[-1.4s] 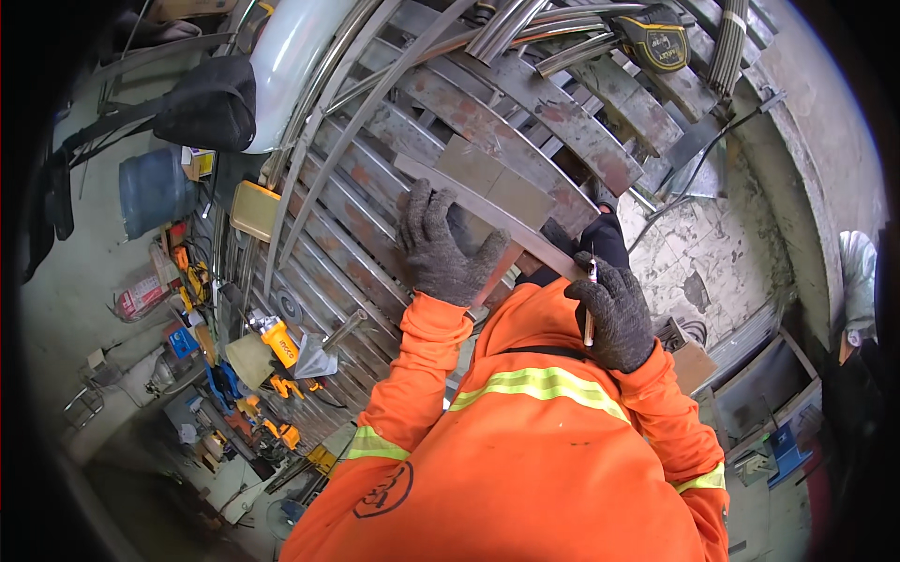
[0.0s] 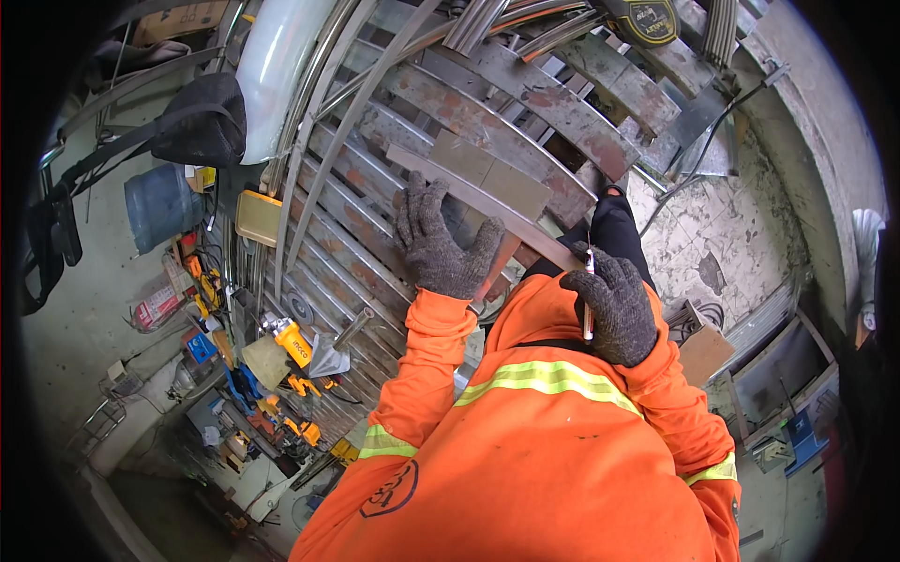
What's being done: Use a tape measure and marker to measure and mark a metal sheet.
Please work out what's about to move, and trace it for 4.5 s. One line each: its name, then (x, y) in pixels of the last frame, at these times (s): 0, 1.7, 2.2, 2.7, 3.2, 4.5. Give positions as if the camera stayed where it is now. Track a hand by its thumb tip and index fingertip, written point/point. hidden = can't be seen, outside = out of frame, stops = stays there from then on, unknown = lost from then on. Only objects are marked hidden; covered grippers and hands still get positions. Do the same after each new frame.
silver marking pen with red end: (588, 295) (491, 149) (499, 148) (634, 256) (595, 234) (613, 228)
left hand: (494, 225)/(442, 182) (524, 218)/(460, 174) (523, 217)/(460, 172) unknown
right hand: (582, 308)/(567, 278) (463, 163)/(459, 153) (466, 161)/(475, 152) (598, 256)/(587, 235) (572, 243)/(557, 223) (584, 237)/(582, 224)

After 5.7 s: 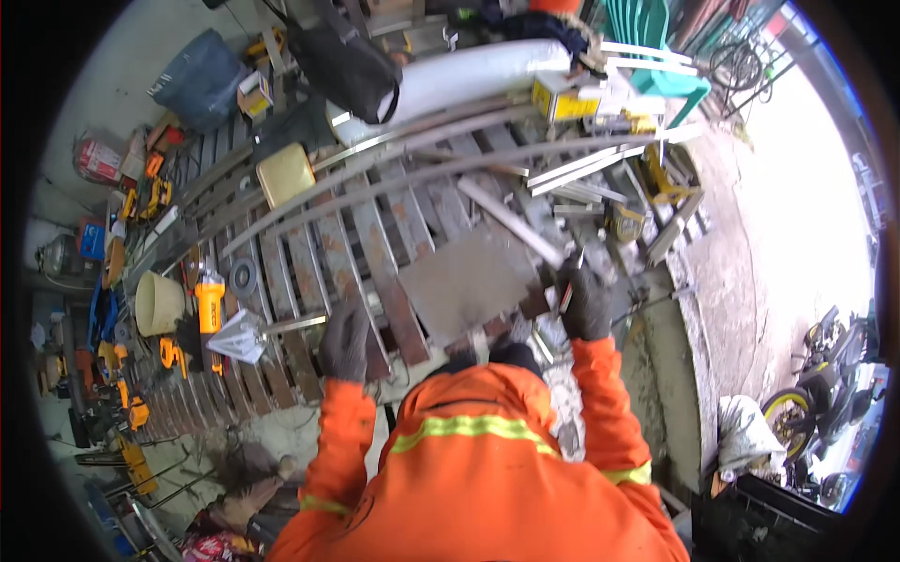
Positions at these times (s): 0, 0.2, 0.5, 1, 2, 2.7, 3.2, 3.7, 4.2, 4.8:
square metal sheet: (468, 282) (468, 282) (468, 282) (468, 282) (422, 272) (422, 278) (422, 283) (485, 286) (475, 288) (439, 288)
flat metal straightedge strip: (512, 222) (508, 224) (532, 246) (532, 246) (532, 246) (532, 246) (532, 246) (532, 246) (516, 230) (513, 231)
silver marking pen with red end: (570, 288) (574, 287) (581, 287) (530, 310) hidden hidden hidden (654, 358) (586, 291) (587, 284)
diamond-shaped steel ornament on a tube: (243, 336) (243, 336) (248, 341) (439, 201) (584, 407) (622, 346) (623, 343) hidden hidden hidden
left hand: (360, 320)/(355, 311) (322, 340)/(330, 347) (293, 312)/(304, 324) (459, 301)/(453, 295) (421, 278)/(410, 248) (423, 269)/(397, 250) (442, 283)/(415, 259) (471, 317)/(450, 269) (461, 311)/(448, 235) (430, 266)/(419, 249)
right hand: (562, 284)/(564, 278) (558, 281)/(560, 272) (576, 275)/(577, 264) (509, 305)/(512, 285) (562, 414)/(558, 425) (592, 363)/(585, 374) (557, 371)/(562, 368) (646, 335)/(646, 337) (569, 292)/(574, 275) (568, 295)/(571, 275)

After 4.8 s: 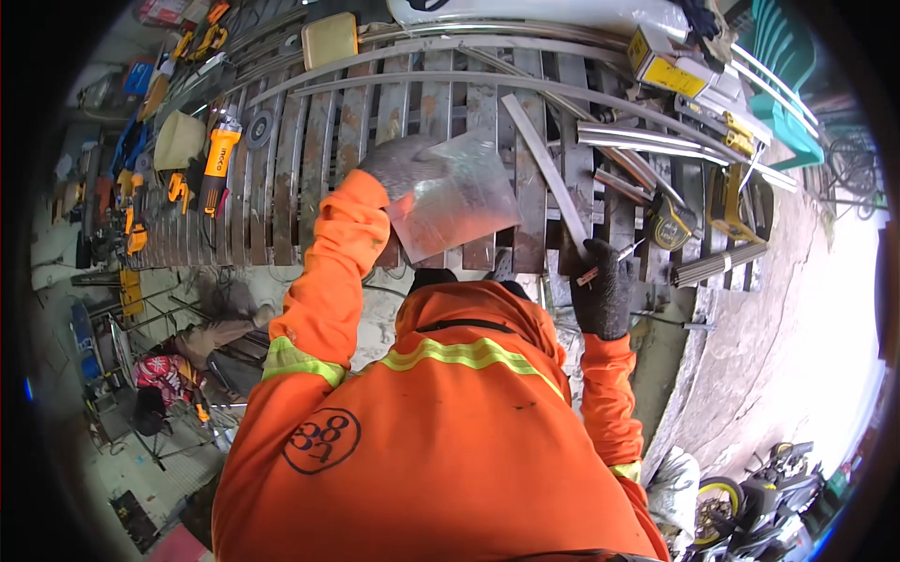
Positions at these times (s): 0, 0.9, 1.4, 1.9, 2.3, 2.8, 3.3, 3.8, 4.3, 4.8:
square metal sheet: (450, 197) (441, 208) (448, 215) (464, 214) (456, 212) (438, 207) (421, 200) stops
flat metal straightedge strip: (548, 171) (551, 170) (549, 170) (458, 211) (453, 236) (457, 228) (426, 185) stops
silver marking pen with red end: (602, 267) (613, 260) (608, 261) (532, 296) (566, 260) (527, 225) (551, 254) (687, 239) (507, 261) (501, 269)
left hand: (445, 171)/(444, 149) (418, 237)/(416, 217) (425, 237)/(413, 235) (461, 231)/(439, 188) (460, 227)/(447, 187) (497, 279)/(482, 217) (419, 264)/(441, 215) (409, 263)/(412, 198) (422, 264)/(411, 205) (426, 265)/(410, 206)
right hand: (577, 266)/(589, 248) (590, 264)/(598, 236) (583, 259)/(593, 236) (494, 301)/(506, 287) (544, 248)/(536, 237) (517, 242)/(501, 207) (546, 239)/(535, 215) (671, 220)/(693, 210) (474, 246)/(467, 237) (465, 265)/(459, 257)

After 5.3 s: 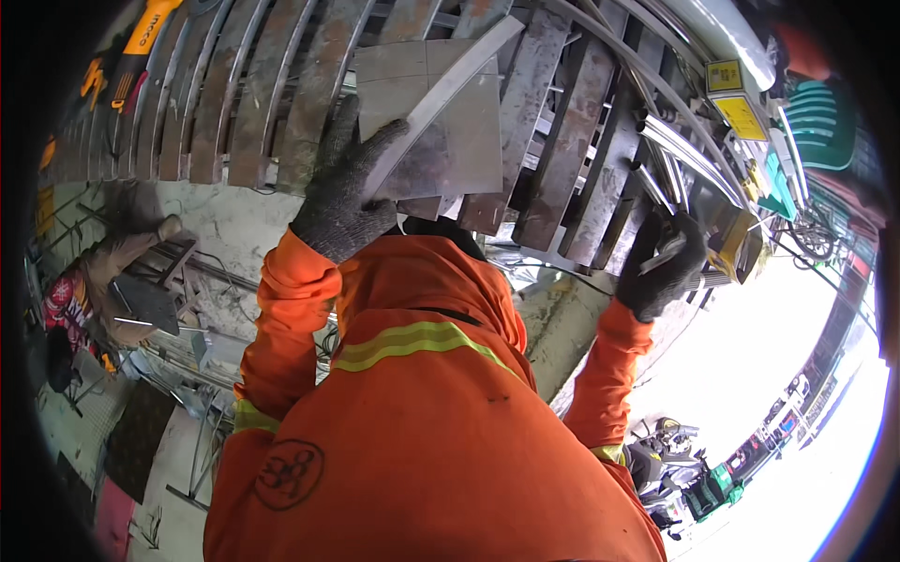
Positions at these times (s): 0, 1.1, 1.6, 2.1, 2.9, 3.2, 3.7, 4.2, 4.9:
silver marking pen with red end: (664, 254) (540, 249) (563, 228) (550, 227) (497, 266) (489, 261) stops
black and yellow tape measure: (682, 242) (552, 204) (583, 192) (560, 196) (590, 216) stops
left hand: (384, 197)/(407, 124) (407, 224)/(406, 204) (405, 192)/(404, 173) stops
right hand: (649, 227)/(679, 219) (532, 215)/(532, 187) (564, 194)/(571, 173) (534, 197)/(544, 180) (460, 234)/(464, 218) (453, 230)/(458, 217) stops

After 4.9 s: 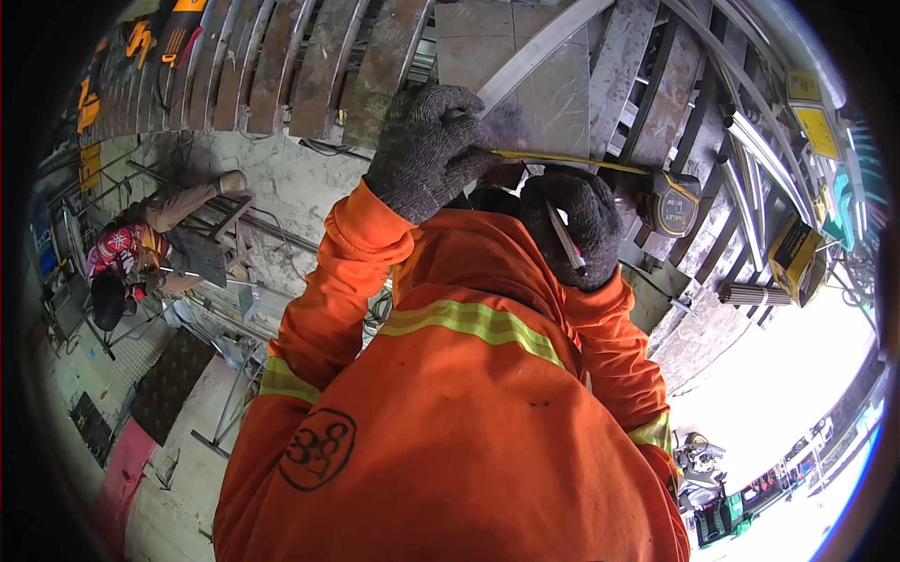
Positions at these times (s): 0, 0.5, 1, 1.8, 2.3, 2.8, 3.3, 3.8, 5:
silver marking pen with red end: (564, 237) (565, 238) (554, 241) (554, 239) (554, 238) (554, 239) (553, 239) (604, 276) (562, 238)
right hand: (528, 201)/(534, 185) (528, 200)/(535, 186) (521, 204)/(528, 187) (520, 202)/(527, 188) (520, 202)/(527, 188) (521, 203)/(527, 188) (520, 205)/(527, 188) (569, 219)/(579, 204) (527, 208)/(531, 181)

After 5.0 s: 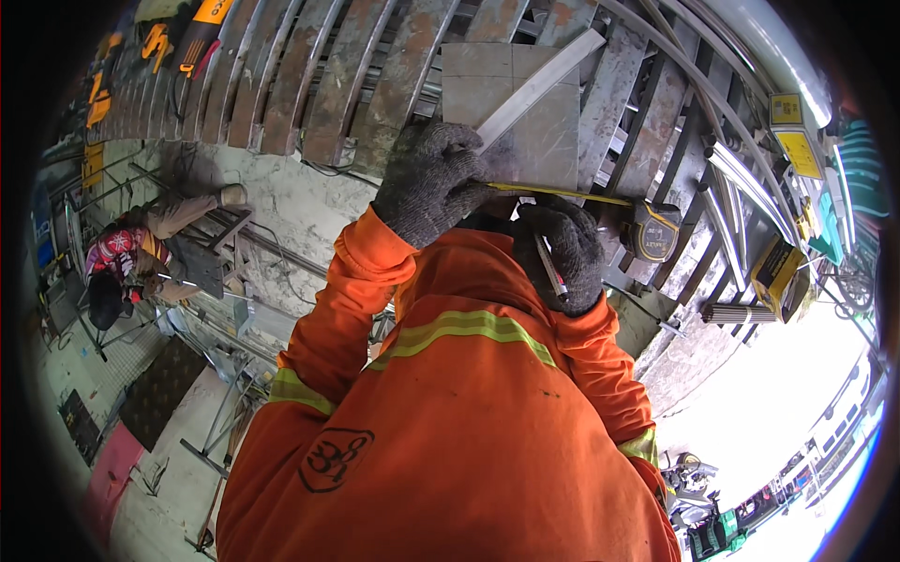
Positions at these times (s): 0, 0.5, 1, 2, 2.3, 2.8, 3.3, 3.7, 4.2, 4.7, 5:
square metal sheet: (509, 119) (509, 119) (509, 119) (509, 119) (509, 119) (509, 119) (509, 119) (510, 114) (517, 110) (507, 91) (510, 71)
flat metal straightedge strip: (522, 100) (522, 100) (522, 100) (495, 90) (479, 85) (475, 77) (373, 26) (366, 36) stops
silver marking pen with red end: (550, 264) (546, 264) (566, 286) (619, 233) (615, 227) (622, 231) (624, 232) (645, 236) (660, 243) stops
black and yellow tape measure: (652, 232) (652, 232) (652, 232) (641, 211) (638, 207) (647, 208) (646, 208) (672, 216) stops
left hand: (480, 190)/(475, 177) (478, 189)/(476, 175) (481, 192)/(477, 175) (416, 155)/(406, 123) (397, 82)/(383, 69) (386, 108)/(377, 88) (358, 58)/(340, 50) (481, 123)/(432, 82) (514, 103)/(527, 10) (508, 50)/(502, 15) (423, 52)/(440, 40)
right hand: (519, 236)/(522, 212) (518, 233)/(520, 213) (537, 242)/(544, 225) (620, 210)/(638, 185) (618, 204)/(631, 180) (623, 204)/(639, 183) (621, 208)/(639, 185) (630, 212)/(659, 189) (657, 204)/(669, 195) stops

